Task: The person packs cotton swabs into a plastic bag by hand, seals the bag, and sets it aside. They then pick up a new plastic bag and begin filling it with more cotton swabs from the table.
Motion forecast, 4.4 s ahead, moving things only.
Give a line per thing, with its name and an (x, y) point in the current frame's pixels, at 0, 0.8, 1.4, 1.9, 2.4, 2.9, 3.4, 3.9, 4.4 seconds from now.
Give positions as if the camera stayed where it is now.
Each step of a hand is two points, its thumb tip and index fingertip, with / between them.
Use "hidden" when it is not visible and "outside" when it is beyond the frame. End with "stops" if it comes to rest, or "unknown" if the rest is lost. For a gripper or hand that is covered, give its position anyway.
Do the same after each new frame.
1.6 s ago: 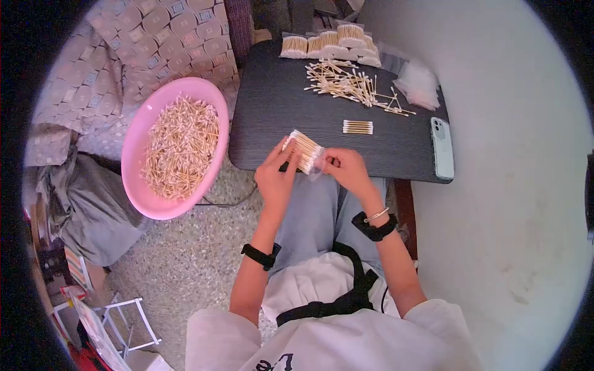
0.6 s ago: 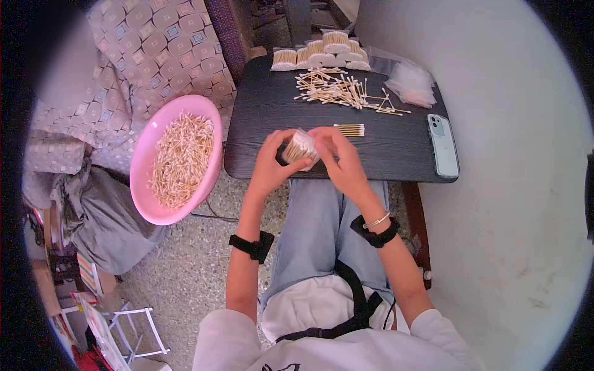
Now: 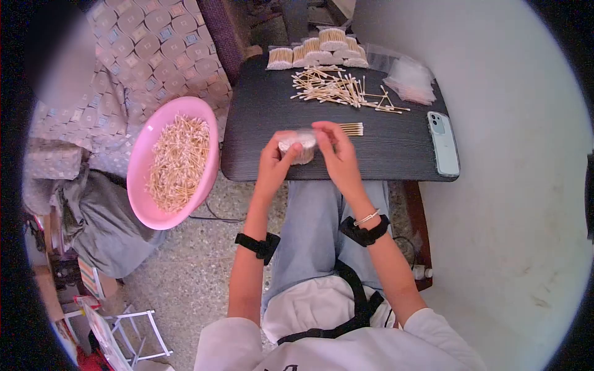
small bunch of cotton swabs: (349, 129) (343, 145) (340, 143) (345, 143) (348, 143) (352, 151) (357, 158) (357, 175) (357, 197)
left hand: (299, 144)/(297, 135) (291, 135)/(294, 135) (293, 135)/(295, 135) (293, 136)/(295, 135) (294, 135)/(290, 131) (343, 161)/(348, 146) (345, 162)/(345, 158) (347, 179)/(346, 172) (349, 196)/(350, 189)
right hand: (315, 139)/(317, 126) (351, 154)/(350, 146) (349, 154)/(349, 149) (353, 154)/(353, 149) (356, 152)/(356, 147) (359, 159)/(358, 151) (364, 164)/(364, 155) (369, 183)/(366, 174) (361, 196)/(354, 205)

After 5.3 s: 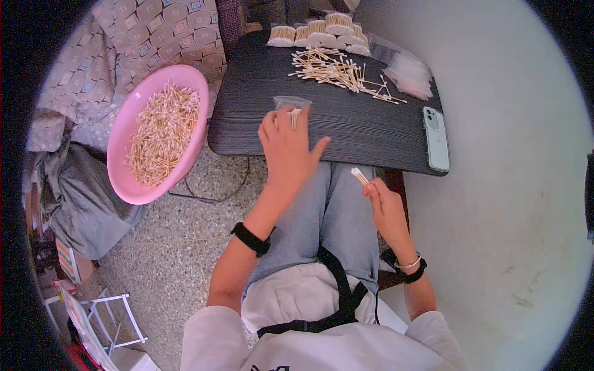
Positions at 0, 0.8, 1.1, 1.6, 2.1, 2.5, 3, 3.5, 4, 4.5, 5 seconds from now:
clear zip bag of cotton swabs: (292, 119) (310, 135) (308, 135) (309, 136) (310, 139) (316, 144) stops
small bunch of cotton swabs: (363, 180) (342, 160) (339, 158) (333, 156) hidden hidden hidden hidden hidden hidden hidden
left hand: (320, 135)/(312, 109) (332, 163)/(326, 143) (332, 156)/(326, 139) (325, 160)/(324, 148) (325, 168)/(331, 155) (304, 150)/(305, 130) (304, 154)/(314, 134) stops
right hand: (369, 186)/(367, 191) (348, 167)/(345, 172) (344, 165)/(342, 174) (341, 161)/(337, 169) (335, 160)/(333, 162) (333, 156)/(332, 160) (328, 149)/(331, 155) (336, 152)/(340, 158) (331, 149)/(338, 152) (334, 160)/(337, 154) (335, 159)/(336, 154)

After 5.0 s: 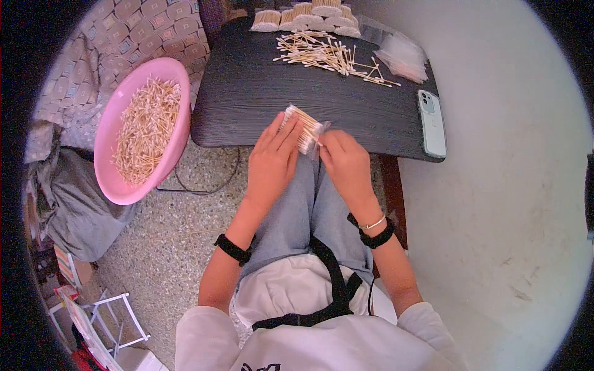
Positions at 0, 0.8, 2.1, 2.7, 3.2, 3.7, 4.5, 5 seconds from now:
clear zip bag of cotton swabs: (305, 129) (304, 129) (302, 134) (301, 134) (303, 132) (305, 130) (313, 110) (314, 115)
left hand: (294, 146)/(299, 124) (295, 147)/(302, 123) (292, 112)/(299, 104) unknown
right hand: (323, 146)/(324, 140) (322, 138)/(324, 137) (311, 142)/(317, 126) (310, 142)/(315, 127) (319, 144)/(326, 140) (317, 141)/(321, 133) (327, 117)/(348, 88) (314, 111)/(320, 106)

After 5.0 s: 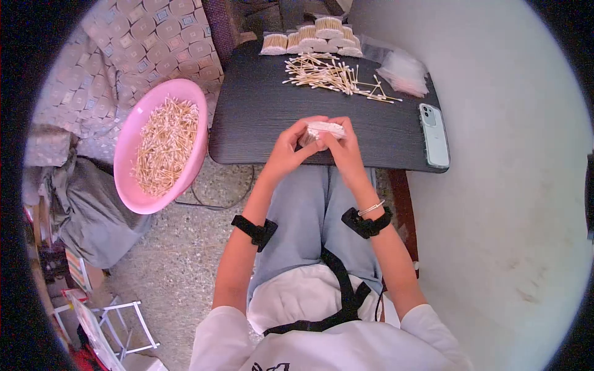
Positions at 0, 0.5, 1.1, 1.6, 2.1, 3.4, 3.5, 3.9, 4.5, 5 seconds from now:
left hand: (322, 142)/(324, 121) (312, 127)/(319, 122) (313, 123)/(317, 117) (310, 131)/(309, 116) (307, 132)/(309, 120) (317, 132)/(308, 130) (316, 130)/(307, 126) (312, 129)/(308, 115) (317, 127)/(317, 119) (318, 120)/(324, 118)
right hand: (321, 130)/(327, 126) (320, 128)/(324, 125) (328, 115)/(321, 125) (331, 119)/(326, 122) (328, 124)/(325, 124) (329, 124)/(330, 115) (329, 125)/(330, 116) (326, 126)/(326, 118) (326, 126)/(331, 127) (326, 121)/(328, 126)

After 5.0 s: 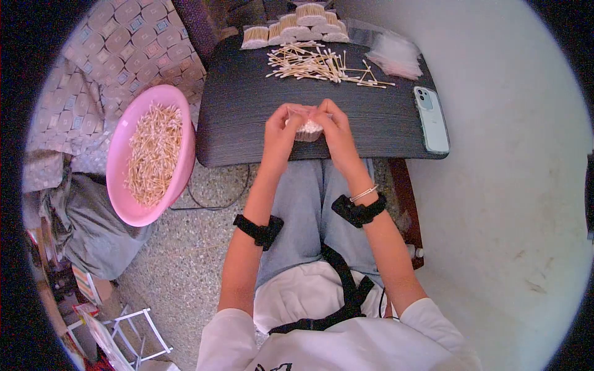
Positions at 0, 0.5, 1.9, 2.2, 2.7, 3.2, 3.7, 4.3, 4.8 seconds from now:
clear zip bag of cotton swabs: (306, 125) (307, 121) (313, 111) (314, 126) (311, 134) (305, 130) (305, 114) (298, 112) (297, 114)
left hand: (303, 114)/(310, 111) (289, 110)/(297, 107) (294, 111)/(295, 102) (302, 115)/(303, 108) (295, 113)/(299, 119) (286, 110)/(292, 118) (307, 119)/(303, 110) (296, 112)/(297, 104) (304, 120)/(299, 111)
right hand: (313, 114)/(315, 119) (303, 122)/(309, 110) (318, 112)/(316, 94) (318, 115)/(315, 107) (323, 111)/(320, 113) (320, 113)/(318, 101) (309, 124)/(315, 100) (307, 123)/(308, 110) (306, 123)/(309, 118)

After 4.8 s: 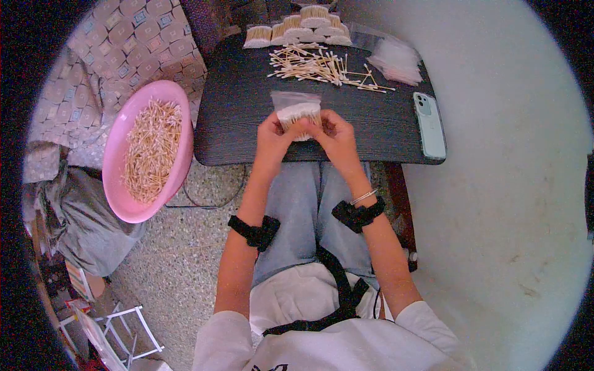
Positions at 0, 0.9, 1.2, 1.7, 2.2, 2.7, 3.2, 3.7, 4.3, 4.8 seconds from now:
clear zip bag of cotton swabs: (298, 115) (309, 121) (309, 123) (308, 118) stops
right hand: (307, 125)/(310, 120) (311, 122)/(313, 113) (304, 125)/(311, 115) (320, 107)/(314, 109) (318, 101)/(313, 104) stops

